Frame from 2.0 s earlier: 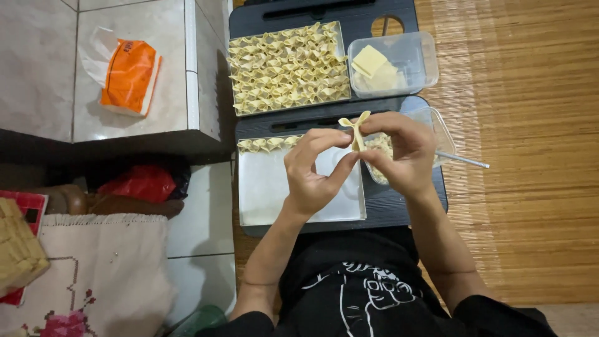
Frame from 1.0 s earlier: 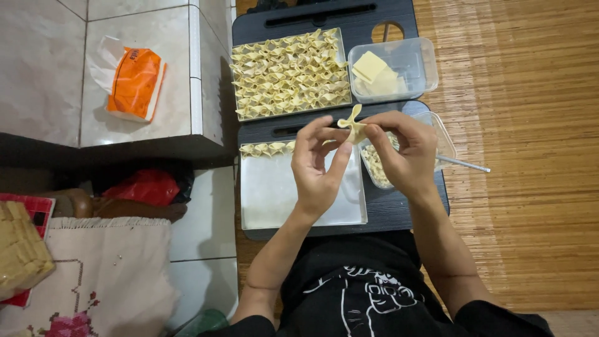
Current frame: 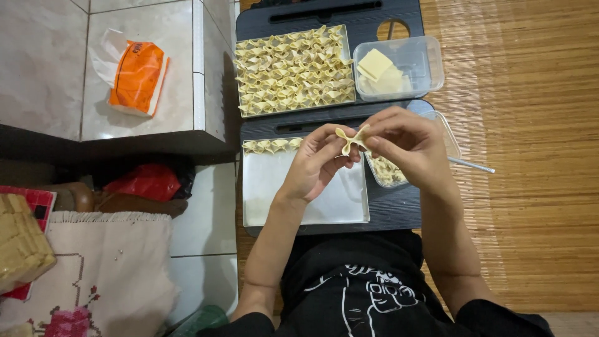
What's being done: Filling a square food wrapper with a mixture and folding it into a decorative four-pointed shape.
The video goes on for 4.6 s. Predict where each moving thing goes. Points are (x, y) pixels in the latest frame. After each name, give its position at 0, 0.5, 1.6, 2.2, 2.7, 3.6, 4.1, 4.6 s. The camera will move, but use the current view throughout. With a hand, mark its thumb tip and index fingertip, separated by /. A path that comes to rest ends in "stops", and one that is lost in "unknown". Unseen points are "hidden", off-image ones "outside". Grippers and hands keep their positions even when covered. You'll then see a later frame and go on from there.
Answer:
pale yellow folded dumpling: (352, 140) (354, 141) (358, 136) (365, 137) (367, 138) (370, 145) (361, 135) (371, 140)
left hand: (341, 141)/(352, 131) (344, 144)/(351, 134) (343, 139)/(351, 128) (358, 144)/(359, 130) (361, 142)/(361, 132) (369, 149)/(364, 143) (362, 140)/(356, 134) (366, 148)/(351, 135)

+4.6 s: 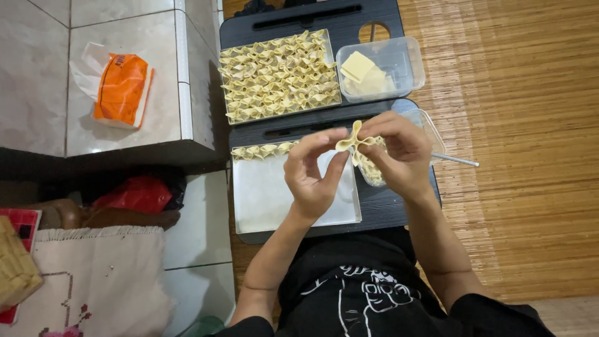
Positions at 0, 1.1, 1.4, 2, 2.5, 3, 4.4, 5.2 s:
pale yellow folded dumpling: (355, 142) (346, 137) (352, 143) (353, 149) (342, 138) (344, 147) (345, 140) (351, 148)
left hand: (351, 151)/(334, 139) (343, 143)/(320, 133) (346, 149)/(319, 130) (350, 153)/(329, 131) (340, 145)/(316, 132) (340, 153)/(320, 136) (342, 147)/(319, 136) (350, 152)/(330, 136)
right hand: (355, 144)/(360, 137) (344, 155)/(356, 138) (352, 146)/(359, 137) (351, 150)/(354, 142) (346, 153)/(358, 139) (344, 151)/(349, 144) (343, 149)/(353, 139) (352, 148)/(354, 142)

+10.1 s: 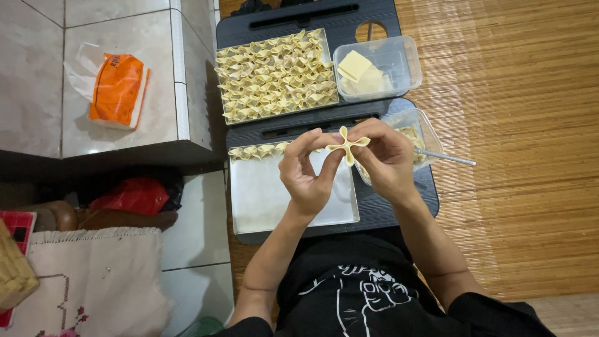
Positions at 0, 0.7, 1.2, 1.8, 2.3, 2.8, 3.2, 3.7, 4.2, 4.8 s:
pale yellow folded dumpling: (347, 145) (343, 138) (341, 146) (344, 145) (346, 144) (337, 138) (346, 138) (346, 143) (348, 144) (337, 137)
right hand: (349, 144)/(348, 139) (340, 149)/(348, 143) (343, 149)/(348, 143) (347, 149)/(348, 142) (347, 147)/(348, 141) (337, 158)/(348, 143) (348, 145)/(354, 138) (348, 145)/(352, 140) (348, 145)/(352, 140) (335, 151)/(347, 140)

